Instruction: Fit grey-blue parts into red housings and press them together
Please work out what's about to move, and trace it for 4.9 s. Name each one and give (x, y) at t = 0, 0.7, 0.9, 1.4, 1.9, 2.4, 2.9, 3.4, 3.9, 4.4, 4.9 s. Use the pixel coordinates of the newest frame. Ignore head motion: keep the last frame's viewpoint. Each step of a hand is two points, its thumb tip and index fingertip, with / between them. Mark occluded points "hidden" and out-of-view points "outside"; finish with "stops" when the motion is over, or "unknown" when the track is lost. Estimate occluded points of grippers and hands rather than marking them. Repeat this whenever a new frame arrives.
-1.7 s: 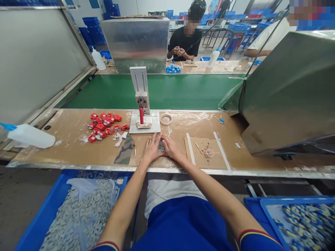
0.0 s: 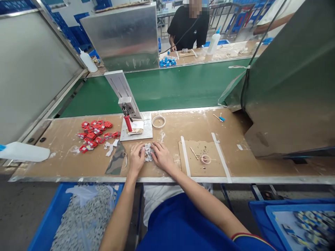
bunch of small grey parts: (148, 152) (155, 150) (157, 150) (162, 149) (161, 145) (112, 158) (77, 240) hidden hidden hidden hidden
left hand: (145, 148)/(147, 144) (151, 145)/(154, 143) (153, 144)/(157, 143) (159, 142)/(159, 139) (155, 138)/(156, 135) (99, 155)/(98, 150) (55, 243)/(62, 232) unknown
right hand: (151, 152)/(149, 146) (153, 146)/(149, 144) (156, 144)/(151, 143) (163, 140)/(157, 139) (161, 137)/(156, 134) (113, 147)/(106, 146) (53, 225)/(58, 220) (141, 163)/(139, 161) (153, 157)/(155, 149) (154, 148)/(158, 152) (156, 149)/(161, 152)

